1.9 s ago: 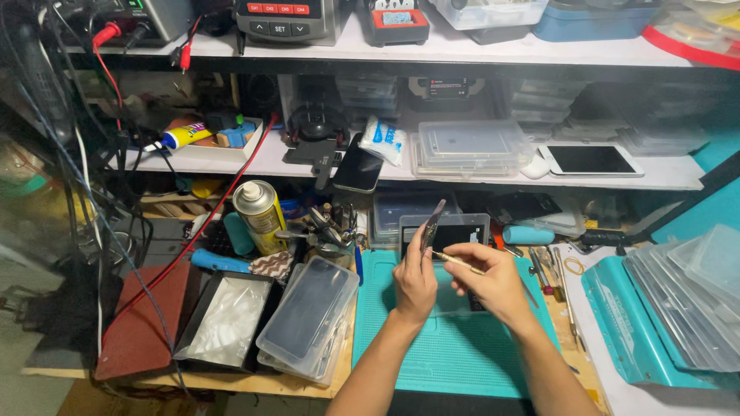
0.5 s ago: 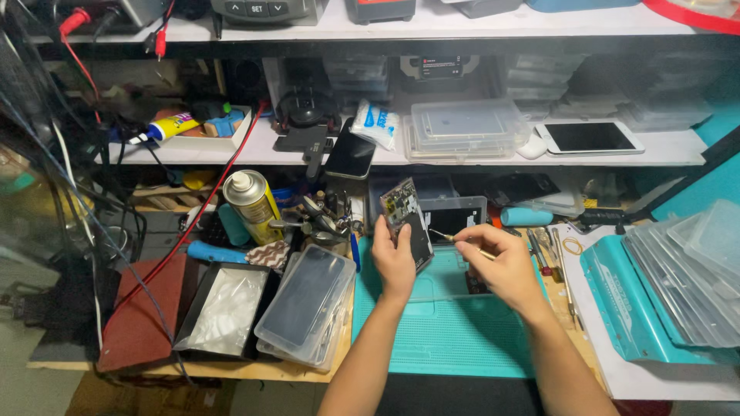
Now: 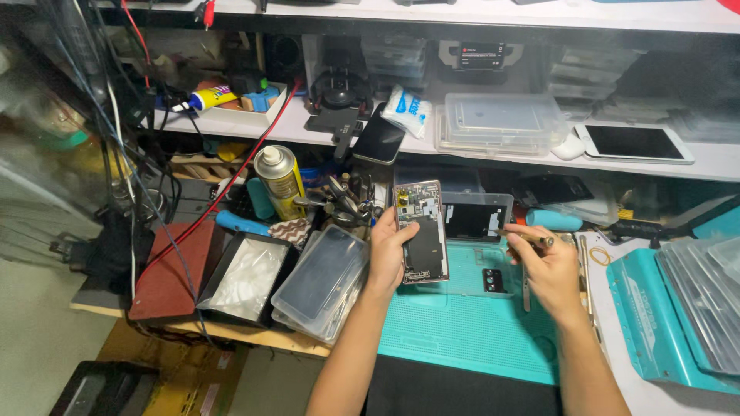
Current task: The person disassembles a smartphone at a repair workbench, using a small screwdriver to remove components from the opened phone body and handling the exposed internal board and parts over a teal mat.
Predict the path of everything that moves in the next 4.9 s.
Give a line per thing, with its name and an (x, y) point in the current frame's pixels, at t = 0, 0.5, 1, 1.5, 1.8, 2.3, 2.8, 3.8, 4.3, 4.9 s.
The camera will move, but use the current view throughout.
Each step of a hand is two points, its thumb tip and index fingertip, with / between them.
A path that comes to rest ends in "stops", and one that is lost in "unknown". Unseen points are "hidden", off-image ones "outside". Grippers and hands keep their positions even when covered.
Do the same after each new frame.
opened smartphone body: (421, 231) (418, 240) (421, 244) (426, 236) (442, 218) (443, 253) (449, 258) (428, 261) (432, 260) (437, 262)
small gold screwdriver: (526, 237) (489, 226) (492, 225) (508, 226) (535, 220) (479, 226) (478, 230) (482, 221) (479, 222) (487, 219)
left hand: (417, 224)/(417, 205) (414, 234)/(414, 212) (418, 235)/(420, 215) (415, 226)/(417, 206) (430, 210)/(441, 184) (407, 206)/(460, 203) (424, 208)/(471, 205) (438, 210)/(450, 209) (438, 211)/(452, 215) (446, 212)/(458, 218)
right hand: (511, 238)/(506, 226) (480, 234)/(479, 238) (482, 231)/(482, 237) (504, 224)/(499, 227) (541, 218)/(537, 213) (482, 232)/(477, 220) (481, 233)/(475, 222) (479, 222)/(478, 216) (486, 217)/(480, 218) (500, 205)/(494, 218)

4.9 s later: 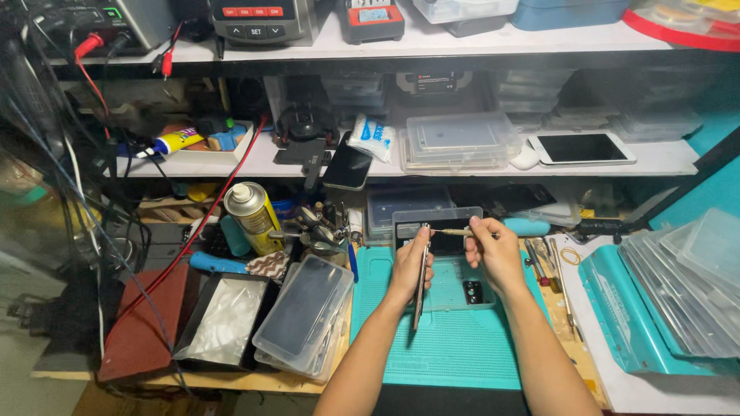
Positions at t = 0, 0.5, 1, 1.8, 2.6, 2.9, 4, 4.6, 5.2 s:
left hand: (422, 229)/(435, 234) (419, 228)/(433, 232) (411, 228)/(428, 234) (422, 231)/(431, 248) (420, 228)/(426, 256) (421, 228)/(426, 255) (425, 231)/(436, 236) (427, 233)/(431, 225) (426, 234)/(430, 227)
right hand: (472, 218)/(469, 230) (461, 226)/(461, 239) (456, 229)/(454, 231) (462, 230)/(460, 236) (457, 234)/(457, 231) (460, 230)/(458, 240) (460, 235)/(456, 234) (459, 234)/(459, 233) (459, 226)/(457, 242)

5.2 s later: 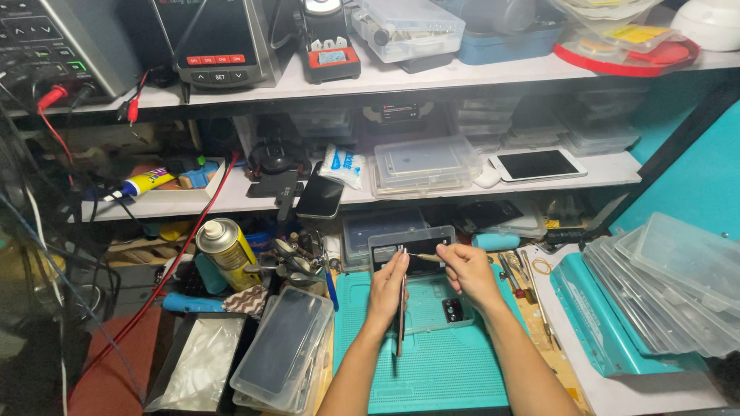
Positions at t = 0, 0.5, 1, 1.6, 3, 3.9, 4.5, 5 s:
opened smartphone body: (401, 303) (400, 303) (399, 303) (397, 301) (416, 306) (415, 307) (417, 309) (412, 305)
small gold screwdriver: (436, 259) (437, 257) (436, 258) (446, 251) (453, 245) (448, 247) (439, 246) (455, 244)
left hand: (404, 256)/(408, 248) (402, 255)/(408, 249) (401, 257)/(411, 254) (393, 249)/(418, 255) (408, 247)/(443, 257) (407, 249)/(440, 259) (408, 251)/(438, 266) (400, 248)/(436, 253)
right hand: (435, 246)/(435, 261) (434, 254)/(434, 252) (437, 253)/(435, 255) (435, 252)/(436, 244) (441, 252)/(443, 243) (440, 258)/(460, 225) (425, 256)/(458, 218) (439, 252)/(490, 213)

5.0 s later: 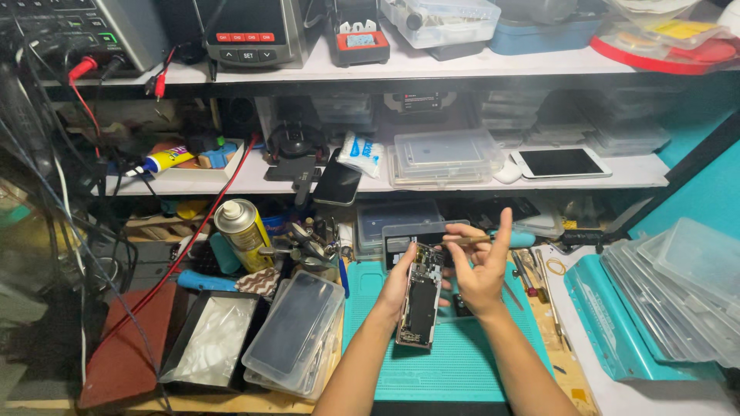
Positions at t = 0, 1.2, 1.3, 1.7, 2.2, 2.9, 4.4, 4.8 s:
opened smartphone body: (421, 297) (384, 240) (390, 237) (436, 276) (418, 228) (370, 233) (400, 245) (388, 239)
small gold screwdriver: (468, 239) (447, 266) (452, 250) (478, 240) (484, 249) (452, 255) (442, 258) (440, 264)
left hand: (412, 240)/(448, 246) (341, 223)/(339, 203) (345, 227)/(346, 203) (403, 272)/(423, 280) (428, 242)/(444, 238) (409, 246)/(399, 220) (414, 251)/(413, 228) (401, 243)/(397, 223)
right hand: (452, 246)/(507, 210) (427, 246)/(419, 263) (433, 239)/(426, 251) (464, 227)/(457, 234) (502, 216)/(470, 234) (451, 256)/(448, 246) (438, 258)/(435, 253) (427, 260)/(432, 255)

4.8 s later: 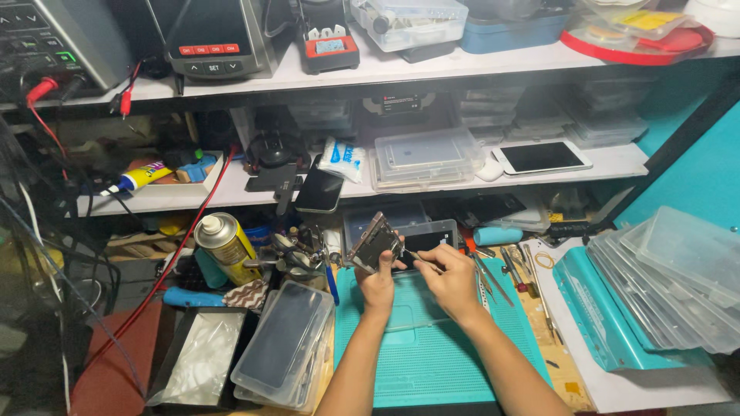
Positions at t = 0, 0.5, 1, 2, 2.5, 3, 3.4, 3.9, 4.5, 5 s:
opened smartphone body: (377, 243) (375, 242) (377, 241) (376, 237) (371, 237) (374, 237) (359, 239) (366, 245) (333, 236) (355, 237)
small gold screwdriver: (430, 265) (427, 263) (431, 261) (428, 259) (427, 261) (427, 260) (432, 257) (439, 257) (427, 276) (436, 248)
left hand: (390, 247)/(385, 226) (394, 242)/(390, 229) (395, 243)/(389, 228) (394, 241)/(391, 227) (392, 242)/(389, 228) (393, 242)/(390, 228) (379, 241)/(380, 227) (389, 247)/(386, 233) (359, 241)/(354, 227) (369, 249)/(379, 229)
right hand: (418, 261)/(422, 256) (420, 253)/(420, 272) (421, 262)/(417, 252) (426, 255)/(419, 257) (426, 256)/(420, 259) (426, 259)/(420, 256) (425, 261)/(424, 249) (424, 255)/(422, 242) (423, 275)/(411, 251) (430, 255)/(428, 255)

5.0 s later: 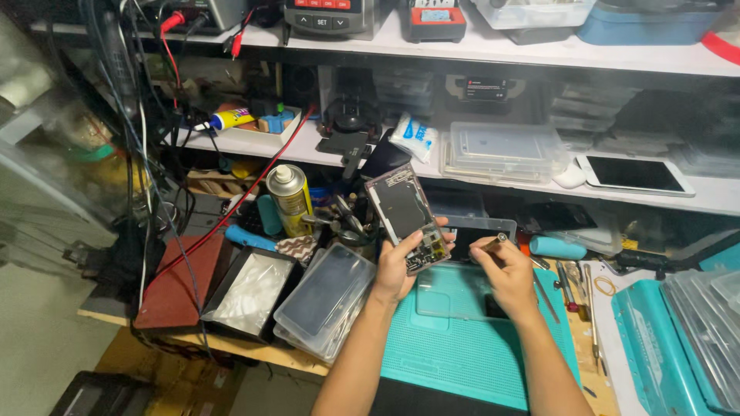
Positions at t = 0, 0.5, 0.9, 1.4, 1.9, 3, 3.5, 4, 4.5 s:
opened smartphone body: (407, 217) (431, 229) (449, 241) (461, 254) (455, 238) (403, 234) (404, 239) (409, 243) (466, 279)
small gold screwdriver: (486, 246) (491, 237) (509, 237) (524, 241) (521, 259) (491, 256) (489, 259) (487, 259) (493, 268)
left hand: (419, 231)/(433, 215) (439, 244)/(458, 233) (429, 232)/(473, 241) (428, 233)/(482, 247) (365, 232)/(443, 236) (432, 225)/(425, 199) (434, 228)/(427, 202) (436, 231)/(428, 205) (464, 248)/(469, 217)
right hand: (478, 252)/(475, 252) (484, 245)/(479, 246) (503, 240)/(500, 231) (523, 232)/(506, 227) (501, 243)/(501, 246) (480, 258)/(479, 247) (477, 261)/(477, 252) (474, 261)/(489, 253) (487, 243)/(478, 253)

